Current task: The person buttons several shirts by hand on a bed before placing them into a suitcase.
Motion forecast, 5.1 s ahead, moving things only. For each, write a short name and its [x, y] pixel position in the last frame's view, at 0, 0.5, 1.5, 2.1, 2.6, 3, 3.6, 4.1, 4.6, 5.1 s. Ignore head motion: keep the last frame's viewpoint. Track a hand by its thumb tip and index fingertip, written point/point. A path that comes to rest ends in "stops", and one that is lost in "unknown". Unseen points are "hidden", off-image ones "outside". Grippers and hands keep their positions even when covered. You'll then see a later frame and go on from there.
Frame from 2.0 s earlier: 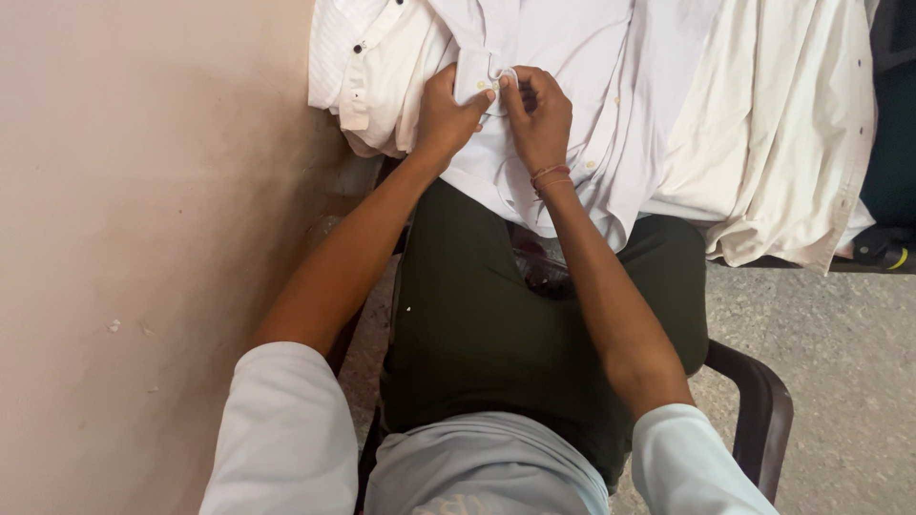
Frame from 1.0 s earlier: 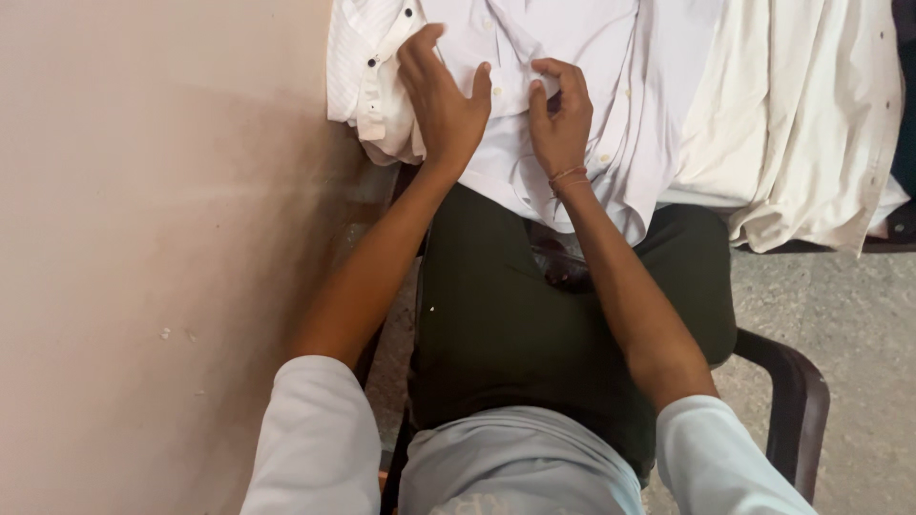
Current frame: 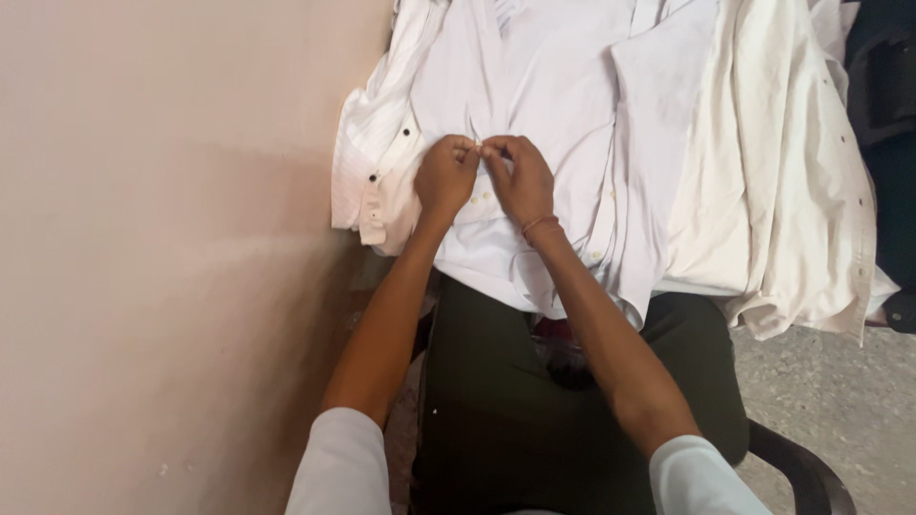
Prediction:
left hand: [480, 149]/[471, 150] [483, 152]/[476, 154] [486, 158]/[479, 158] [484, 154]/[476, 154] [482, 151]/[474, 152] [483, 149]/[475, 148] [479, 144]/[472, 145] [483, 146]/[470, 145] [465, 152]/[462, 139] [494, 157]/[481, 112]
right hand: [485, 150]/[488, 144] [494, 152]/[496, 150] [498, 157]/[499, 151] [499, 156]/[496, 148] [499, 151]/[495, 142] [503, 149]/[498, 139] [491, 155]/[494, 141] [484, 173]/[510, 146] [513, 149]/[519, 141] [497, 154]/[494, 129]

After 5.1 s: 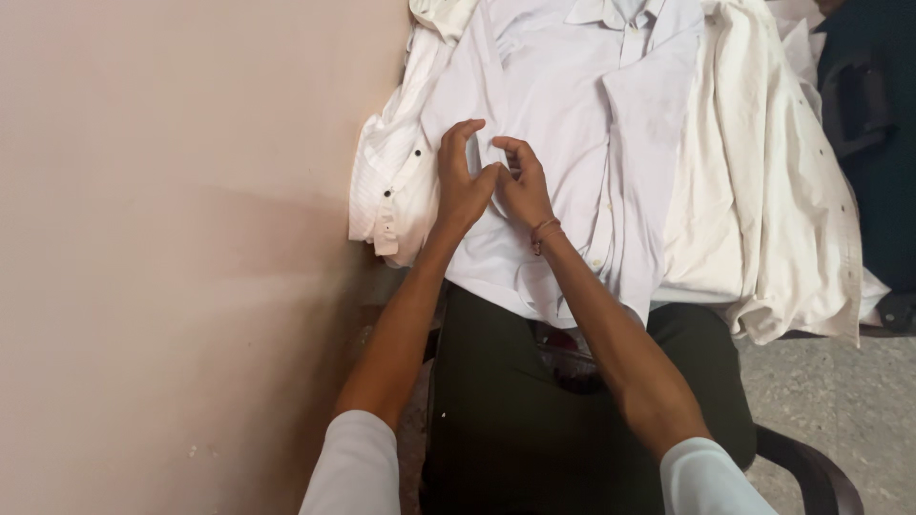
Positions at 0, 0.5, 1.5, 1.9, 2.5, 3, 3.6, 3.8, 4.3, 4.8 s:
pale lavender button-up shirt: [572, 143] [580, 139] [573, 128] [562, 125] [564, 130] [565, 133] [575, 148] [573, 154] [585, 145] [597, 143]
left hand: [492, 167]/[478, 126] [417, 115]/[409, 88] [410, 151]/[393, 129] [481, 264]/[476, 259] [492, 267]/[472, 244] [472, 249]/[456, 269] [596, 318]/[592, 288] [610, 329]/[612, 288] [613, 316]/[610, 280] [621, 305]/[620, 279]
right hand: [495, 165]/[491, 142] [483, 104]/[445, 96] [439, 244]/[441, 199] [470, 303]/[476, 272] [498, 260]/[493, 243] [505, 269]/[490, 275] [630, 266]/[643, 284] [651, 265]/[655, 262] [646, 314]/[647, 284] [621, 337]/[646, 288]

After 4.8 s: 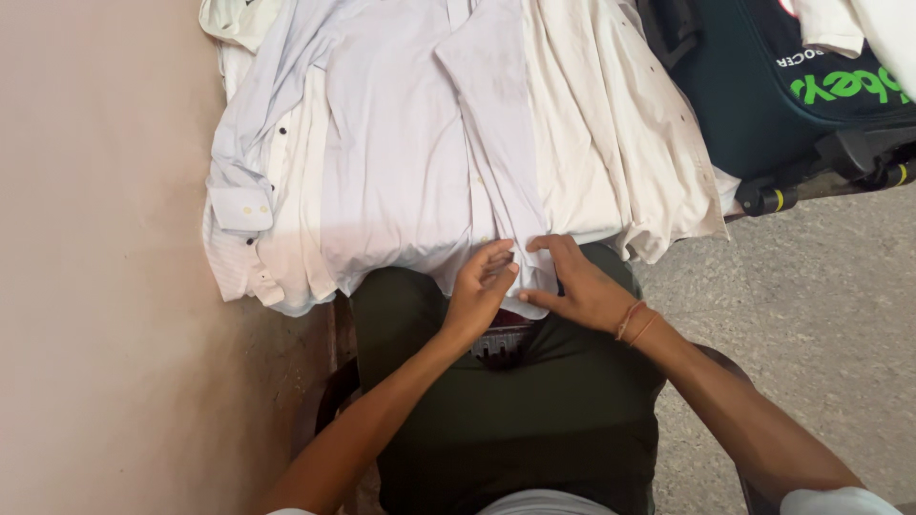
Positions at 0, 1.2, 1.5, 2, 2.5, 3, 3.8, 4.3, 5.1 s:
pale lavender button-up shirt: [437, 126] [440, 129] [436, 125] [439, 120] [436, 110] [439, 109] [439, 111] [440, 125] [457, 124]
left hand: [516, 267]/[512, 242] [464, 100]/[466, 102] [473, 68]/[470, 81] [496, 54]/[482, 39] [570, 33]/[560, 7] [616, 71]/[594, 36] [528, 97]/[519, 46] [515, 142]/[494, 96] [546, 184]/[520, 131]
right hand: [523, 297]/[531, 244] [521, 276]/[534, 263] [522, 272]/[525, 248] [524, 265]/[531, 252] [530, 263]/[543, 255] [535, 262]/[551, 263] [549, 245]/[562, 247] [591, 251]/[601, 248] [605, 221]/[617, 203]

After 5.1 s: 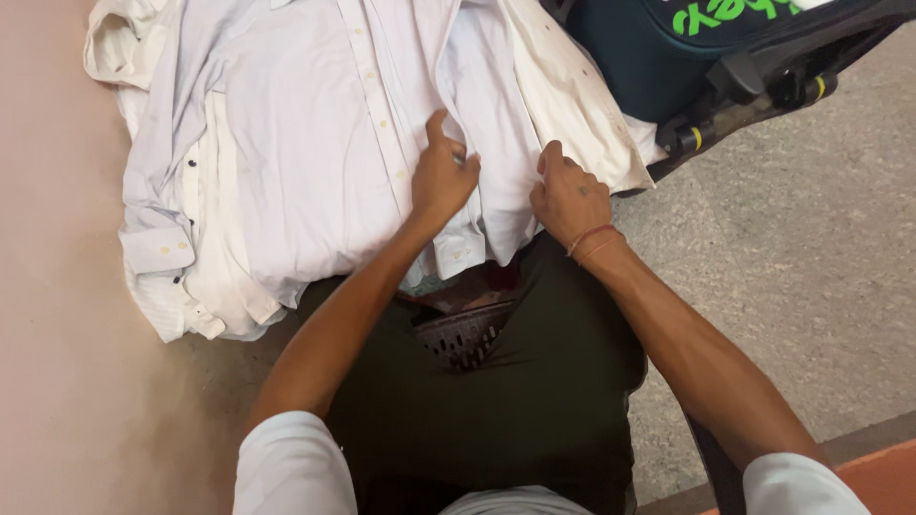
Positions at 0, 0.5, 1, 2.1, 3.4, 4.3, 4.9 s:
left hand: [476, 159]/[437, 109] [470, 261]/[463, 238] [467, 272]/[457, 243] [445, 267]/[429, 229] [436, 279]/[439, 269] [443, 283]/[443, 272] [423, 257]/[415, 248]
right hand: [540, 186]/[548, 165] [568, 178]/[562, 167] [481, 230]/[474, 203] [464, 251]/[463, 224] [454, 276]/[453, 254] [462, 276]/[455, 262] [447, 283]/[447, 264]

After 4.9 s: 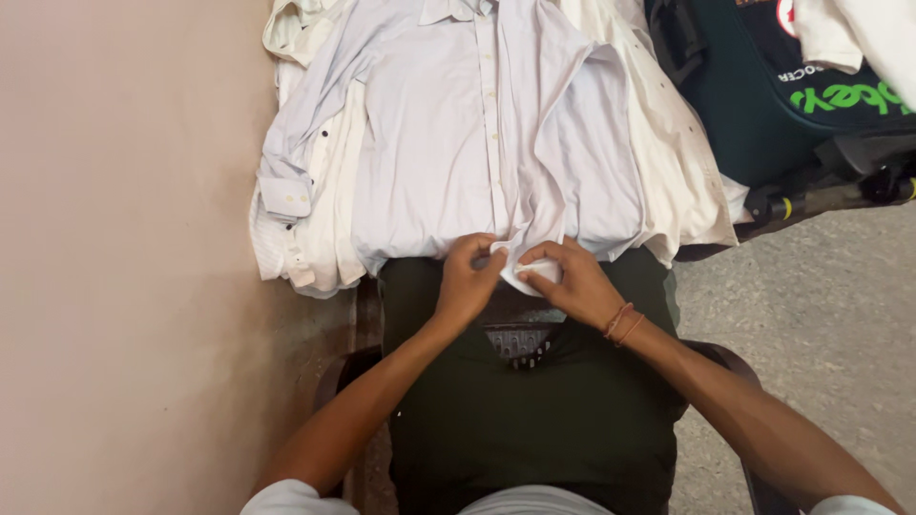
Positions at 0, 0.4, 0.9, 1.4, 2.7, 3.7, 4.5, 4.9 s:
pale lavender button-up shirt: [481, 126] [486, 129] [490, 123] [489, 117] [491, 74] [488, 83] [490, 80] [504, 102]
left hand: [505, 253]/[497, 245] [505, 250]/[509, 248] [520, 262]/[515, 234] [510, 229]/[517, 225] outside [613, 5]/[609, 19] [607, 150]/[615, 113] [511, 255]/[515, 221]
right hand: [524, 280]/[527, 263] [524, 281]/[526, 269] [533, 272]/[551, 232] [568, 263]/[539, 212] [673, 176]/[664, 120] [660, 184]/[674, 154] [681, 191]/[690, 161] [723, 184]/[739, 170]

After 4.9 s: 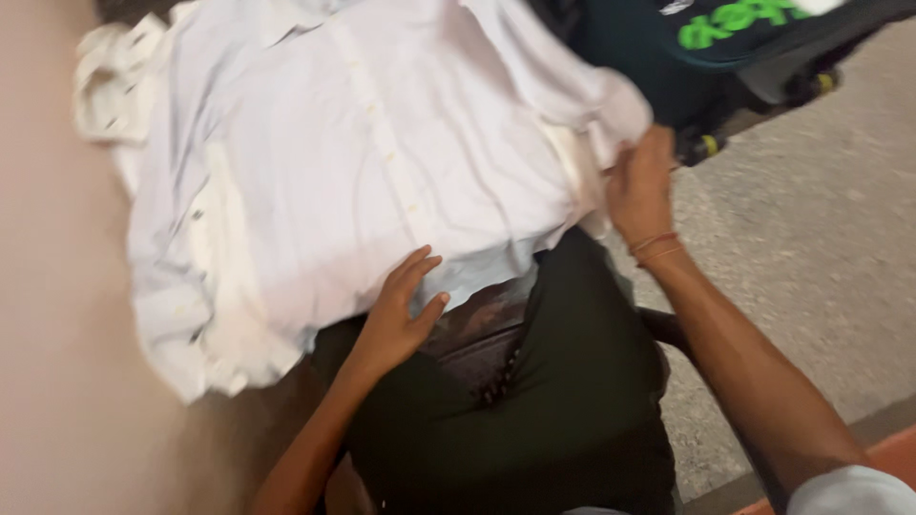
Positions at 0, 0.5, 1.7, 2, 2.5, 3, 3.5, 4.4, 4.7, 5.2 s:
pale lavender button-up shirt: [379, 136] [371, 166] [388, 232] [386, 235] [387, 240] [387, 220] [364, 187] [369, 170] stops
left hand: [445, 298]/[436, 259] [451, 303]/[416, 276] [439, 290]/[422, 270] [424, 284]/[415, 272] [422, 280]/[420, 268] [422, 277]/[420, 266] [407, 271]/[417, 268] [416, 260]/[416, 255] [422, 263]/[419, 256] [424, 271]/[420, 263]
right hand: [623, 151]/[632, 133] [619, 164]/[648, 119] [451, 309]/[421, 279] [448, 300]/[424, 279] [442, 305]/[417, 273] [421, 272]/[423, 260] [411, 277]/[414, 270] [418, 266]/[424, 257] [423, 265]/[429, 257] [427, 268]/[433, 264]

